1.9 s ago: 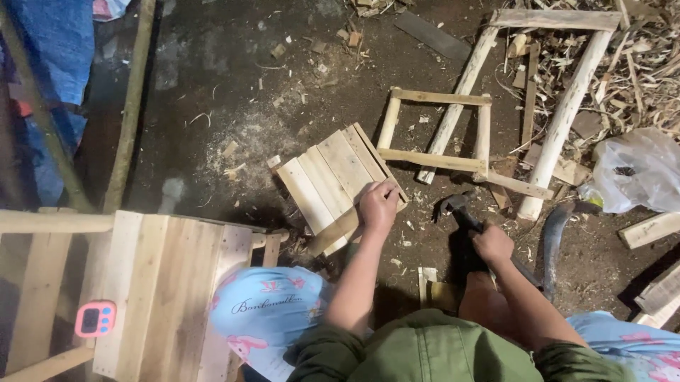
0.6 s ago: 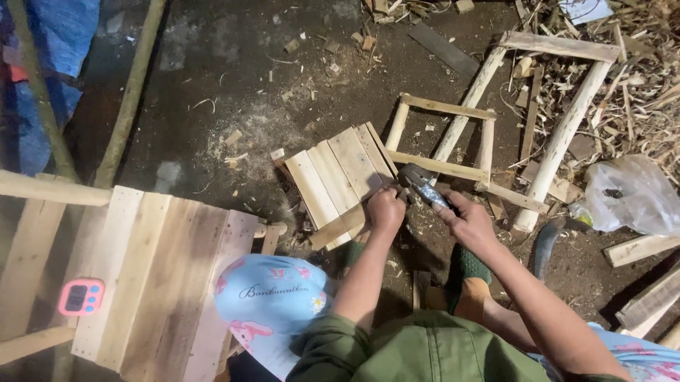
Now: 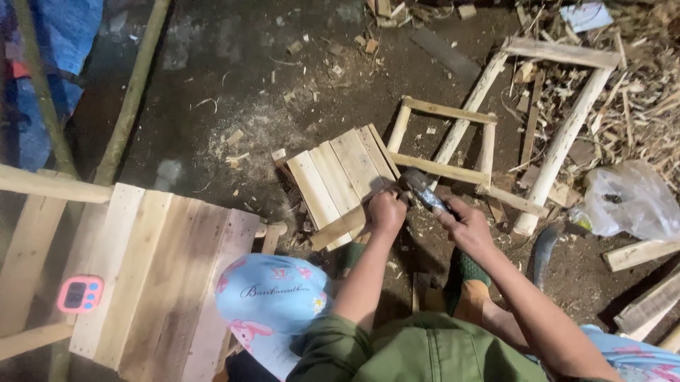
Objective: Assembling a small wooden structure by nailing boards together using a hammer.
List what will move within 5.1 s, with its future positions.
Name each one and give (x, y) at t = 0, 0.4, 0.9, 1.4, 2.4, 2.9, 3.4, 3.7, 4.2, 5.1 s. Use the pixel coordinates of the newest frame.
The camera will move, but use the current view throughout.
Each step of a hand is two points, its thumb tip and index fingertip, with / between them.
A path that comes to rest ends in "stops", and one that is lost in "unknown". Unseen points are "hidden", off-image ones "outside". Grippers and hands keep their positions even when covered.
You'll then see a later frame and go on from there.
claw hammer: (438, 205) (441, 202) (452, 199) (441, 205) (451, 199) (435, 199) (432, 199) (443, 192) (456, 198) (442, 214)
left hand: (400, 197)/(399, 204) (403, 197)/(399, 204) (403, 196)/(393, 188) (404, 198)/(393, 189) (402, 201)/(394, 189) (401, 200)/(393, 188) (400, 202)/(393, 193) (400, 202)/(393, 194) (401, 201)/(391, 191) (404, 196)/(400, 193)
right hand: (436, 214)/(438, 206) (439, 213)/(440, 202) (452, 202)/(450, 193) (444, 210)/(443, 199) (451, 202)/(445, 193) (442, 202)/(438, 204) (437, 202)/(436, 212) (443, 194)/(439, 197) (457, 203)/(454, 195) (443, 221)/(443, 217)

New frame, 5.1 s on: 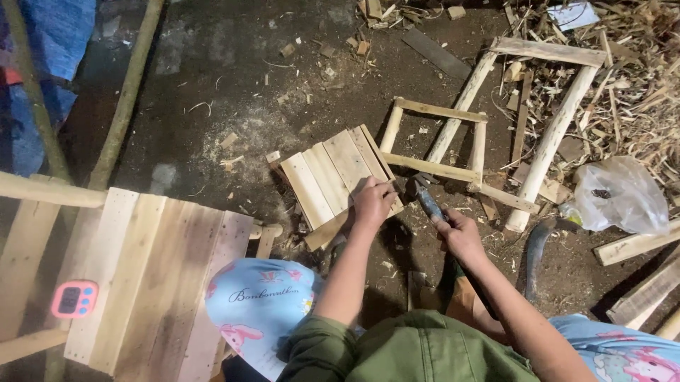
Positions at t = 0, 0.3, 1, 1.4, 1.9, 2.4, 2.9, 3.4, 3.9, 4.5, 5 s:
right hand: (436, 220)/(436, 217) (435, 221)/(435, 219) (434, 222)/(434, 222) (432, 218)/(433, 208) (435, 213)/(438, 200) (439, 219)/(438, 203) (432, 215)/(432, 203) (435, 212)/(435, 201) (444, 209)/(442, 200) (430, 217)/(430, 208) (431, 212)/(428, 211)

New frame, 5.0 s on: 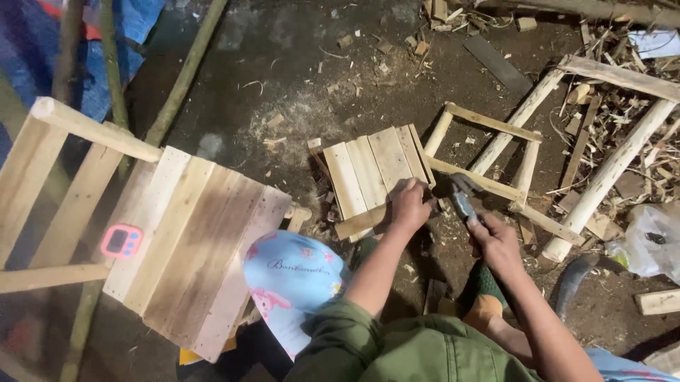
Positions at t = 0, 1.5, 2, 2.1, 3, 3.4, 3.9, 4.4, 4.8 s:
claw hammer: (469, 212) (488, 216) (476, 214) (480, 212) (474, 212) (486, 209) (511, 261) (526, 281) (526, 281)
short brown wooden slat: (374, 215) (372, 215) (373, 215) (372, 217) (370, 213) (371, 214) (393, 204) (409, 222) (416, 218)
left hand: (432, 198)/(423, 189) (431, 204)/(425, 186) (430, 204)/(424, 195) (430, 203)/(422, 196) (428, 201)/(424, 186) (431, 204)/(424, 190) (436, 197)/(431, 179) (432, 163)/(447, 156) (435, 149)/(450, 136)
right hand: (473, 216)/(469, 215) (476, 224)/(475, 215) (470, 222)/(470, 215) (475, 218)/(474, 210) (472, 216)/(469, 219) (477, 213)/(473, 219) (494, 264)/(503, 258) (483, 228)/(487, 225) (480, 172)/(486, 142)

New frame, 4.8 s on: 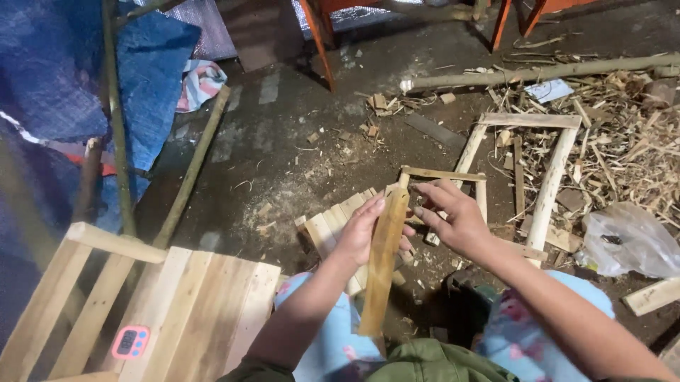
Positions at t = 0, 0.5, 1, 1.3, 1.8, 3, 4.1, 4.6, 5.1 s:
short brown wooden slat: (384, 260) (386, 240) (365, 205) (383, 177) (369, 193) (364, 271) stops
left hand: (384, 200)/(395, 188) (371, 176)/(378, 169) (309, 175)/(303, 175) (313, 168)/(309, 162) (294, 198)/(293, 197) (323, 287)/(320, 285) (325, 289)/(319, 289) (322, 351)/(316, 349) outside
right hand: (416, 211)/(414, 188) (412, 204)/(412, 179) (402, 245)/(397, 217) (441, 197)/(437, 191) (436, 177)/(431, 182) (408, 258)/(410, 253) stops

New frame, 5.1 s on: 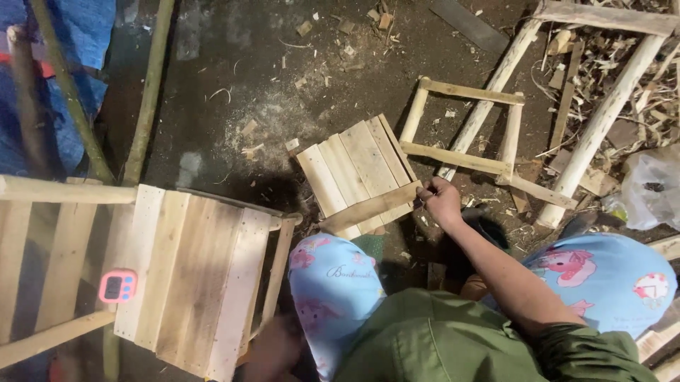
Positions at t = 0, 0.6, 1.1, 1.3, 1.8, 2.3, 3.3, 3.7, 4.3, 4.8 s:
short brown wooden slat: (372, 208) (365, 210) (367, 208) (365, 206) (365, 209) (374, 208) (371, 215) (369, 215) (365, 221) (364, 223)
left hand: (293, 352)/(293, 346) (414, 200)/(413, 180) (417, 198)/(415, 178) (417, 198)/(415, 177) (417, 198)/(413, 179) (416, 203)/(413, 184) (417, 204)/(410, 184) (417, 207)/(412, 186) stops
right hand: (421, 192)/(425, 193) (420, 189)/(427, 191) (419, 190)/(425, 190) (419, 191)/(425, 190) (418, 192)/(422, 188) (599, 117)/(591, 113) (653, 193)/(649, 199) (642, 191)/(645, 199) (679, 200)/(673, 198) (664, 200)/(662, 200)

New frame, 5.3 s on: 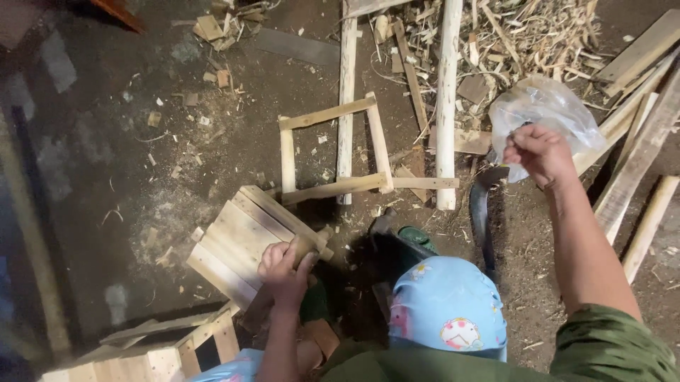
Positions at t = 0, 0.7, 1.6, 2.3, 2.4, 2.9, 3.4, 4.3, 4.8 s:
short brown wooden slat: (272, 289) (279, 279) (269, 303) (273, 283) stops
small metal nail: (511, 139) (439, 220) (407, 280) (562, 142) (550, 147) hidden hidden hidden hidden
left hand: (315, 255)/(301, 240) (316, 254)/(299, 232) (322, 270)/(295, 236) (275, 341)/(261, 301) (251, 339)/(230, 296) (252, 323)/(233, 290) (257, 325)/(239, 289) stops
right hand: (517, 134)/(516, 135) (457, 228)/(442, 210) (426, 290)/(401, 260) (575, 137)/(573, 138) (558, 140)/(559, 144) (514, 133)/(513, 129) (511, 144)/(509, 135) (515, 132)/(519, 144) (531, 129)/(529, 130)

